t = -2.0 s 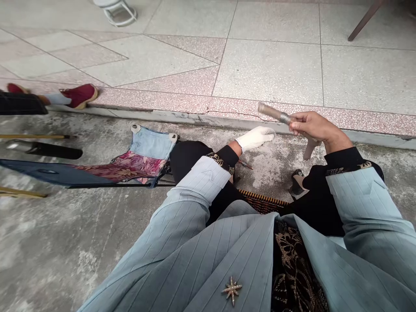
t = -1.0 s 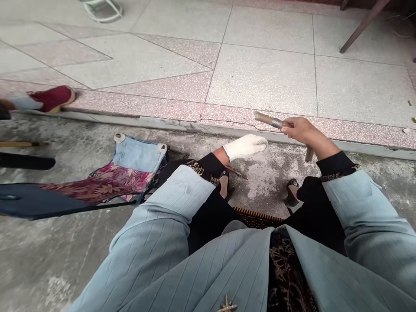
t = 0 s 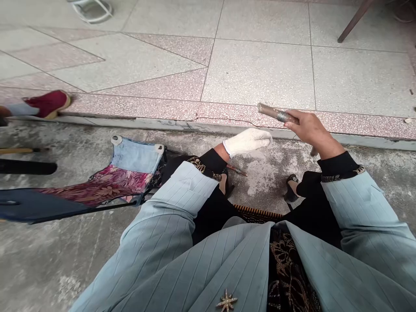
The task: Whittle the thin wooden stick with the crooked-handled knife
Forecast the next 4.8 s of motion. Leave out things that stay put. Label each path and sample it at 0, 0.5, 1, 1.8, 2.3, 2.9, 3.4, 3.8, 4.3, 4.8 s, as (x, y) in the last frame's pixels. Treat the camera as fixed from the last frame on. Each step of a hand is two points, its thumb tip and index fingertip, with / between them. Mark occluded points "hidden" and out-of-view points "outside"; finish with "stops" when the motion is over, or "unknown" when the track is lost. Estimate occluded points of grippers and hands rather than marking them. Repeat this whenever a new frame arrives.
crooked-handled knife with metal band: (288, 118) (280, 157) (292, 122) (289, 131) (286, 133) (299, 120) (283, 140) (283, 145) (288, 132) (286, 139)
left hand: (270, 144)/(268, 148) (267, 146)/(267, 149) (273, 150)/(271, 155) (273, 145)/(271, 150) (272, 151)/(269, 156) (273, 148)/(273, 155) (274, 151)/(272, 156) (266, 141)/(266, 144) (276, 151)/(272, 155) (270, 144)/(269, 147)
right hand: (286, 125)/(283, 116) (281, 161)/(278, 160) (289, 126)/(288, 122) (287, 136)/(284, 137) (286, 139)/(285, 136) (295, 124)/(296, 127) (283, 146)/(283, 143) (284, 152)/(275, 148) (287, 138)/(290, 137) (286, 148)/(281, 147)

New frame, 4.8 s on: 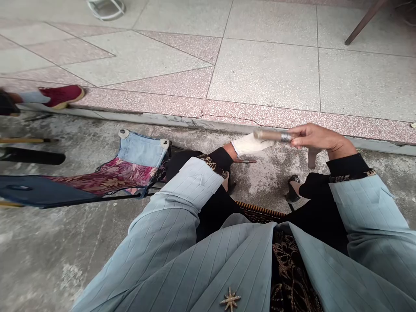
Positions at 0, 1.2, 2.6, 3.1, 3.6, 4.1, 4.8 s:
crooked-handled knife with metal band: (291, 137) (307, 116) (296, 126) (291, 139) (296, 126) (292, 139) (289, 147)
thin reddish-brown wooden stick: (244, 160) (246, 168) (245, 172) (244, 170) (246, 168) stops
left hand: (275, 142)/(273, 145) (279, 147)/(275, 152) (281, 149)/(276, 152) (277, 145)/(273, 149) (279, 150)/(275, 154) (275, 140)/(274, 144) (274, 137)/(272, 142)
right hand: (291, 146)/(285, 145) (302, 118)/(303, 123) (295, 132)/(295, 131) (291, 145)/(285, 144) (294, 132)/(294, 131) (292, 144)/(285, 142) (290, 153)/(287, 152)

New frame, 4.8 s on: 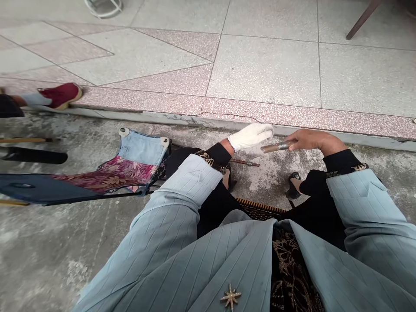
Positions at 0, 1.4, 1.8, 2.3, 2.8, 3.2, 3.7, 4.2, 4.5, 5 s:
crooked-handled knife with metal band: (288, 144) (296, 122) (292, 124) (288, 149) (292, 127) (284, 154) (298, 120) (286, 152) (301, 114) (291, 144)
thin reddish-brown wooden stick: (245, 162) (245, 166) (247, 165) (244, 166) (248, 165) (244, 166) (248, 164) (243, 164) (247, 164) (248, 171)
left hand: (273, 134)/(271, 138) (276, 139)/(273, 144) (278, 147)/(274, 151) (275, 141)/(274, 143) (279, 149)/(276, 152) (274, 140)/(273, 143) (279, 148)/(276, 153) (275, 140)/(273, 143) (279, 145)/(275, 150) (276, 145)/(274, 148)
right hand: (290, 150)/(286, 149) (293, 131)/(291, 133) (292, 130)/(292, 129) (290, 152)/(283, 150) (292, 132)/(293, 132) (288, 161)/(285, 160) (294, 125)/(294, 125) (290, 159)/(283, 158) (297, 118)/(300, 122) (293, 150)/(293, 149)

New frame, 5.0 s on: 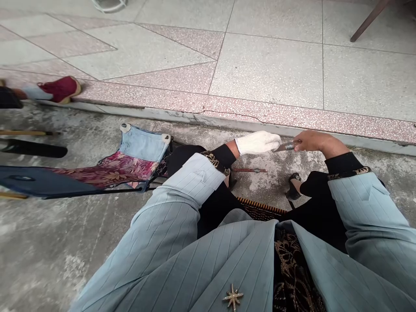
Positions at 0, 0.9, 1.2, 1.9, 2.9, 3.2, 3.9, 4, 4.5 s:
crooked-handled knife with metal band: (293, 145) (295, 133) (289, 159) (296, 126) (304, 117) (292, 147) (299, 120) (298, 121) (288, 155)
thin reddish-brown wooden stick: (250, 170) (250, 175) (247, 172) (250, 178) (247, 171) stops
right hand: (295, 150)/(295, 149) (296, 138)/(297, 137) (293, 163)/(288, 162) (295, 130)/(296, 129) (300, 124)/(301, 125) (294, 152)/(296, 151) (295, 124)/(298, 128) (294, 127)/(296, 128) (291, 162)/(288, 161)

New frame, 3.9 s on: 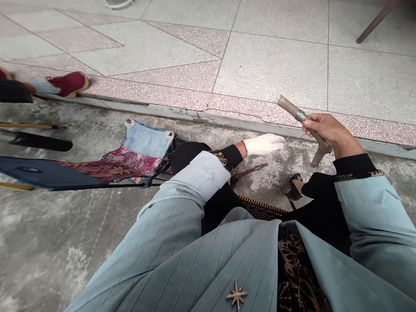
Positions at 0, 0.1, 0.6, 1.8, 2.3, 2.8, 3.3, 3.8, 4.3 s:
crooked-handled knife with metal band: (304, 120) (302, 121) (291, 155) (304, 143) (296, 127) (302, 151) (298, 132) (303, 144) (301, 123)
left hand: (285, 147)/(285, 144) (286, 151)/(287, 144) (282, 142)/(279, 146) (284, 126)/(277, 138) (292, 148)/(281, 154) (289, 148)/(283, 153) (292, 150)/(277, 154) (289, 140)/(279, 149) (290, 151)/(278, 157)
right hand: (300, 124)/(302, 128) (298, 127)/(300, 128) (294, 161)/(291, 160) (303, 149)/(297, 148) (293, 132)/(295, 132) (304, 158)/(297, 157) (297, 137)/(299, 137) (303, 151)/(296, 150) (298, 129)/(300, 130)

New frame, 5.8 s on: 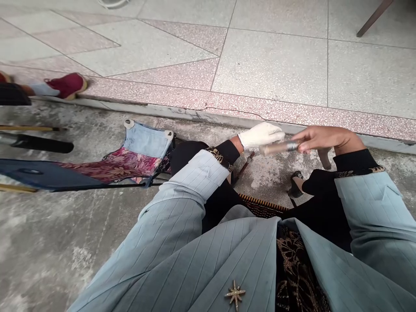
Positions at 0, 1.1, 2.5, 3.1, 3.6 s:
crooked-handled knife with metal band: (297, 145) (295, 153) (316, 107) (293, 145) (300, 128)
thin reddish-brown wooden stick: (244, 168) (254, 173) (256, 171) (267, 171) hidden
right hand: (298, 152)/(293, 151) (297, 157)/(292, 157) (313, 106)/(310, 114) (295, 149)/(296, 149) (297, 136)/(294, 138)

